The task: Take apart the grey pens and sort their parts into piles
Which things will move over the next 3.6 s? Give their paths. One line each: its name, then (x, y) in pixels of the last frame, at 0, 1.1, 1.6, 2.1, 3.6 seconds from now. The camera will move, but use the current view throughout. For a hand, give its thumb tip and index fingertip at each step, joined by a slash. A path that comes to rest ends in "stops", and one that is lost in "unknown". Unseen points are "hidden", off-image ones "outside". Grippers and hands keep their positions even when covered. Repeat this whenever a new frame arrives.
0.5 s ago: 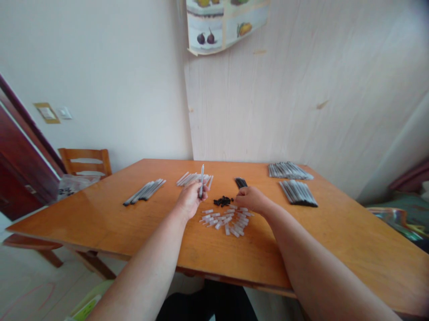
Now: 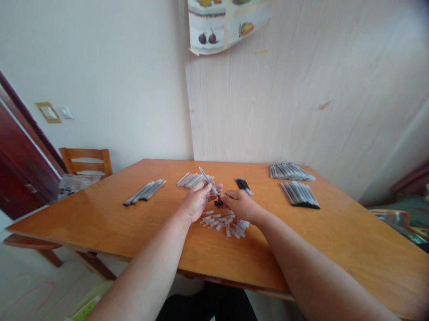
right hand: (221, 197)/(224, 208) (221, 194)/(222, 202) (220, 195)/(222, 198) (220, 195)/(222, 198) (226, 198)/(226, 197)

